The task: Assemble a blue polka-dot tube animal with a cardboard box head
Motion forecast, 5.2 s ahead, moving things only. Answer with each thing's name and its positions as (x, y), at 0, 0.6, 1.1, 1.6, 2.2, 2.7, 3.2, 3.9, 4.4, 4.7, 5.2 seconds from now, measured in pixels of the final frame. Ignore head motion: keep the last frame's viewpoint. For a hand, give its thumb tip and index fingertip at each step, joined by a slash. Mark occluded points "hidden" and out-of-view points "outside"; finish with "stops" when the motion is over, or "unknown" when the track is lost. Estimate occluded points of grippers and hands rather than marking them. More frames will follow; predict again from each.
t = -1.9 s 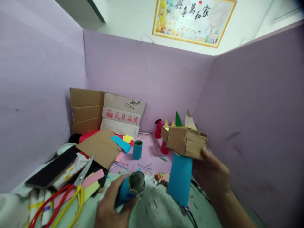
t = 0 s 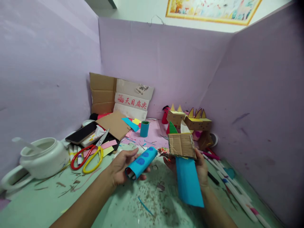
blue polka-dot tube: (142, 163) (140, 154) (141, 155) (142, 156) (144, 158) (144, 160) (149, 147) (142, 152) (141, 152) (142, 153) (142, 156)
cardboard box head with ears on a blue tube: (182, 146) (186, 146) (185, 149) (179, 153) (178, 155) (178, 157) (181, 150) (174, 156) stops
left hand: (140, 149)/(148, 157) (139, 147)/(137, 148) (137, 150)/(135, 145) (138, 150)/(136, 148) (139, 152)/(138, 150) (141, 152)/(140, 152) (134, 156)/(141, 136) (146, 158)/(146, 152) (146, 159)/(147, 150) (147, 160)/(147, 159) (148, 161)/(151, 155)
right hand: (193, 148)/(178, 144) (198, 148)/(184, 141) (199, 151)/(190, 143) (193, 158)/(185, 144) (191, 161)/(183, 143) (181, 162)/(175, 146) (187, 151)/(179, 142) (180, 156)/(174, 148) stops

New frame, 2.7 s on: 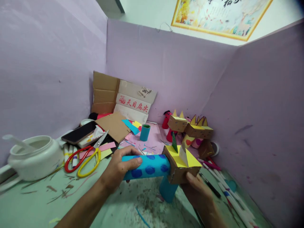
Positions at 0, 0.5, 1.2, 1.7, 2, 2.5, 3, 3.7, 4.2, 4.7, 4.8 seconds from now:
blue polka-dot tube: (146, 167) (153, 153) (144, 158) (144, 158) (144, 159) (144, 162) (150, 158) (144, 162) stops
cardboard box head with ears on a blue tube: (181, 165) (184, 158) (177, 164) (177, 164) (178, 164) (179, 164) (182, 162) (183, 166) stops
left hand: (143, 158)/(142, 157) (138, 162)/(144, 140) (148, 165)/(149, 158) (149, 166)/(149, 155) (149, 166)/(149, 165) (151, 168)/(153, 161) (150, 166)/(153, 150) (140, 150)/(136, 151) (139, 151)/(136, 156) (139, 151)/(136, 157) (139, 148)/(136, 152)
right hand: (186, 171)/(179, 153) (191, 159)/(182, 149) (184, 164)/(177, 155) (184, 164)/(176, 156) (185, 164)/(177, 154) (185, 166)/(176, 154) (189, 163)/(181, 151) unknown

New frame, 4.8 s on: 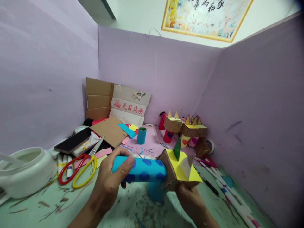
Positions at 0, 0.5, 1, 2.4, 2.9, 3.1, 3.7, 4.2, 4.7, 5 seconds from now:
blue polka-dot tube: (139, 170) (166, 162) (181, 131) (156, 134) (144, 122) (148, 124) (152, 127) (157, 130) (164, 133) (167, 135)
cardboard box head with ears on a blue tube: (179, 170) (188, 159) (182, 164) (151, 160) (144, 155) (145, 155) (147, 159) (148, 160) (147, 159) (147, 162)
floral-patterned hot glue gun: hidden hidden hidden (172, 161) (171, 163) (172, 164) (188, 146) (183, 162) (177, 171) (176, 175)
left hand: (133, 155)/(131, 158) (142, 139)/(141, 143) (179, 179)/(163, 155) (145, 159)/(156, 158) (136, 152)/(144, 148) (136, 153)/(142, 146) (138, 154)/(144, 147) (140, 154)/(146, 150) (141, 156)/(148, 151) (142, 158)/(148, 154)
right hand: (178, 181)/(172, 167) (199, 158)/(182, 150) (195, 167)/(164, 157) (168, 168)/(164, 154) (173, 167)/(178, 170) (173, 174)/(177, 175) (189, 157)/(185, 158) (185, 172)/(182, 172) (190, 174)/(179, 163) (191, 179)/(177, 168)

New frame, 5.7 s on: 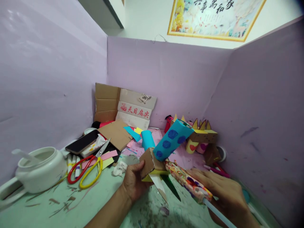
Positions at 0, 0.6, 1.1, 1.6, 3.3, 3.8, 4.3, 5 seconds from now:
blue polka-dot tube: (172, 140) (172, 140) (172, 140) (160, 134) (168, 135) (163, 140) (162, 143) (157, 147)
cardboard box head with ears on a blue tube: (153, 166) (154, 166) (154, 166) (153, 164) (166, 165) (162, 169) (163, 173) (160, 175)
floral-patterned hot glue gun: (188, 182) (188, 178) (188, 178) (193, 158) (182, 166) stops
left hand: (145, 162)/(153, 158) (145, 162)/(154, 158) (145, 162)/(154, 159) (143, 157)/(151, 154) (145, 155)/(146, 157) (166, 117)/(158, 111) (163, 125)/(160, 119) (162, 128)/(157, 122)
right hand: (202, 185)/(188, 174) (201, 182)/(189, 173) (201, 182)/(188, 173) (191, 167)/(186, 167) (165, 184)/(166, 160) (162, 183)/(163, 162) (163, 180)/(161, 165) (161, 181)/(158, 168)

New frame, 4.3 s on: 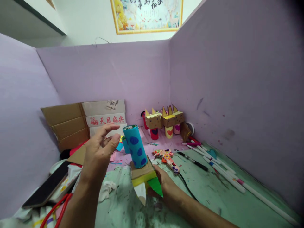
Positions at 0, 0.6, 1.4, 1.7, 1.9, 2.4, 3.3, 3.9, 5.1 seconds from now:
blue polka-dot tube: (135, 146) (135, 151) (133, 154) (133, 157) (130, 153) (133, 149) (130, 155) (131, 155) (129, 159)
cardboard box head with ears on a blue tube: (144, 175) (144, 178) (143, 181) (142, 183) (141, 180) (143, 176) (141, 182) (141, 179) (139, 185)
left hand: (120, 133)/(119, 128) (123, 136)/(119, 130) (114, 135)/(114, 131) (117, 137)/(119, 133) (122, 139)/(120, 131) (135, 136)/(123, 125) (119, 154)/(106, 137) (117, 137)/(120, 137) (127, 144)/(125, 145)
right hand: (144, 184)/(142, 168) (144, 185)/(142, 171) (144, 187)/(140, 171) (145, 182)/(139, 173) (143, 192)/(140, 172) (145, 194)/(144, 168) (146, 204)/(144, 173) (146, 201)/(143, 173) (144, 210)/(142, 176)

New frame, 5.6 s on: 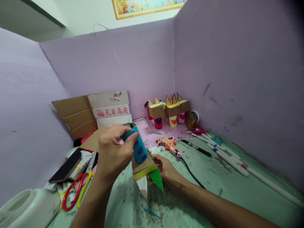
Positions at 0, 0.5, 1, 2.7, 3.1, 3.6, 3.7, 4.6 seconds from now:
blue polka-dot tube: (136, 144) (135, 144) (137, 143) hidden (130, 140) (126, 130) (127, 133) (122, 160)
cardboard box head with ears on a blue tube: (144, 167) (145, 167) (145, 167) hidden (147, 163) (156, 115) (156, 119) (157, 147)
left hand: (137, 133)/(135, 137) (134, 133)/(134, 137) (134, 133)/(135, 137) (122, 132)/(121, 116) (126, 134)/(122, 128) (121, 134)/(121, 133) (121, 139)/(122, 137) (105, 159)/(113, 156)

